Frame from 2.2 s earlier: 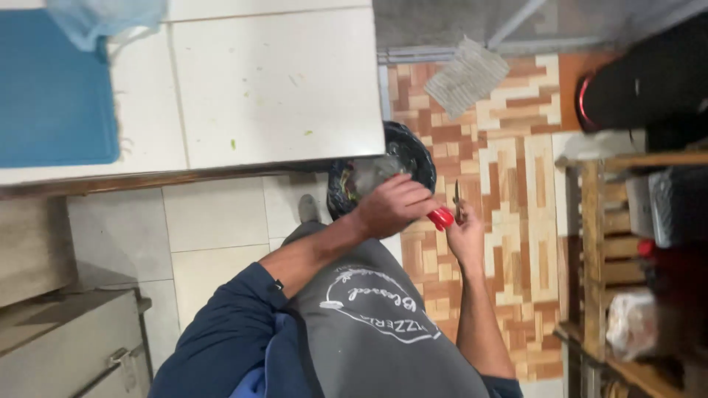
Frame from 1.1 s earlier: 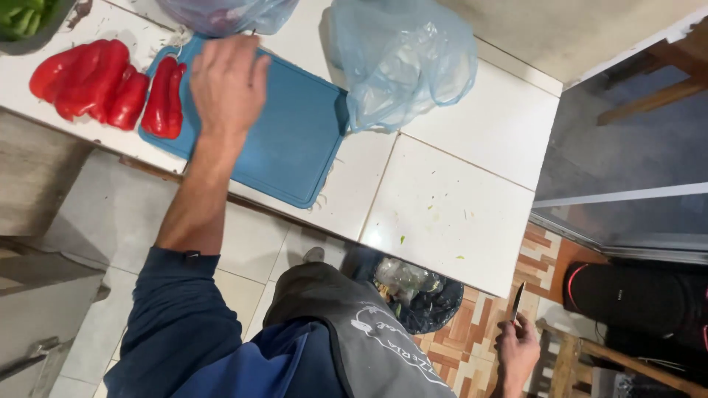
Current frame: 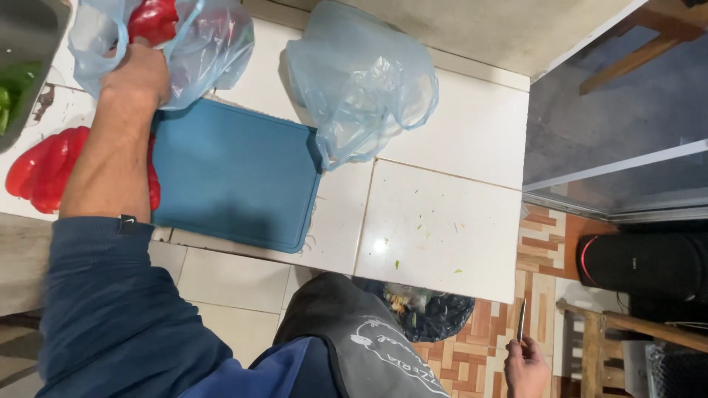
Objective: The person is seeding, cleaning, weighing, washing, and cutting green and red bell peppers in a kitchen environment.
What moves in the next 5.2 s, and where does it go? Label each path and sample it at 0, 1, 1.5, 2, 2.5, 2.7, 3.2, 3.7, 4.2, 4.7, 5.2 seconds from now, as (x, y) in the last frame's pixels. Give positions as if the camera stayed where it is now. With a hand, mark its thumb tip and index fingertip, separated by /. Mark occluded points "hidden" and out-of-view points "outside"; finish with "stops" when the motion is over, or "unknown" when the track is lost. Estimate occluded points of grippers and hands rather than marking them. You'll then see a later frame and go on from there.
red-handled knife: (522, 325) (520, 270) (511, 229) (501, 225) (487, 245) (497, 247) (495, 258) (483, 258) (492, 267) (502, 256) (499, 250)
large red bell pepper: (153, 21) (455, 217) (473, 259) (481, 255) (465, 264) (468, 266) (450, 268) (450, 260) (475, 259) (486, 260) (489, 257)
left hand: (158, 86)/(161, 55) (463, 229)/(455, 200) (473, 251)/(487, 236) (475, 265)/(468, 237) (460, 280)/(466, 251) (465, 288)/(468, 258) (423, 294)/(442, 275) (424, 272)/(439, 249) (474, 281)/(476, 249) (492, 281)/(484, 251) (491, 272)/(490, 247)
right hand: (513, 342)/(520, 337) (519, 304)/(525, 284) (505, 267)/(512, 245) (502, 266)/(515, 246) (488, 285)/(495, 265) (493, 290)/(503, 270) (493, 298)/(499, 277) (485, 296)/(490, 276) (492, 310)/(504, 289) (495, 306)/(510, 284) (493, 302)/(506, 276)

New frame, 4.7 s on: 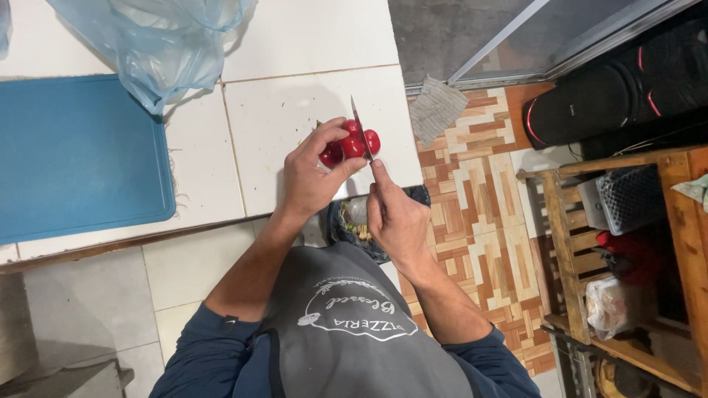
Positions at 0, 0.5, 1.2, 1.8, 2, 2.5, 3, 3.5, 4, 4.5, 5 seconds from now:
red-handled knife: (362, 133) (360, 128) (356, 147) (342, 147) (334, 144) (329, 143) (351, 166) (402, 190) (473, 217) (469, 242) (468, 227)
large red bell pepper: (350, 144) (354, 139) (348, 129) (338, 117) (331, 114) (306, 104) (268, 139) (366, 193) (448, 203) (458, 202) (463, 204)
left hand: (364, 163)/(344, 135) (362, 155)/(350, 128) (344, 134)/(330, 117) (356, 129)/(341, 94) (350, 121)/(337, 88) (312, 90)/(297, 59) (266, 112)/(247, 76) (382, 150)/(383, 136) (447, 190)/(455, 190) (457, 186)/(461, 183) (463, 188)/(465, 184)
right hand: (376, 188)/(377, 158) (375, 185)/(374, 153) (365, 187)/(364, 154) (350, 180)/(346, 149) (341, 178)/(337, 143) (348, 173)/(339, 149) (373, 197)/(369, 177) (394, 214)/(381, 200) (451, 228)/(441, 215) (473, 247)/(467, 242) (477, 255)/(478, 230)

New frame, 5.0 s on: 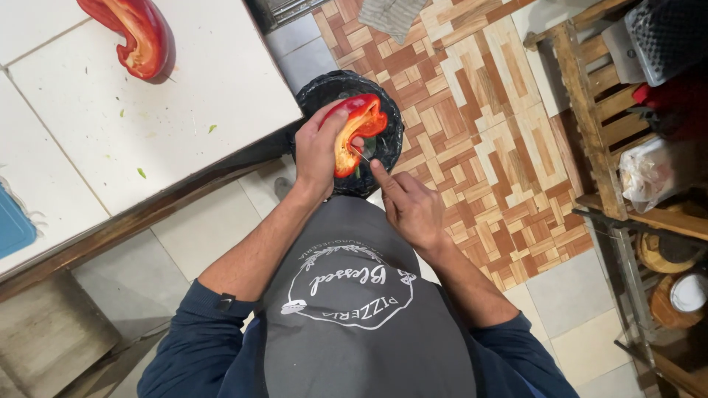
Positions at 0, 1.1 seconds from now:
left hand: (342, 110)/(354, 102) (328, 108)/(341, 104)
right hand: (388, 189)/(372, 161) (363, 182)/(364, 164)

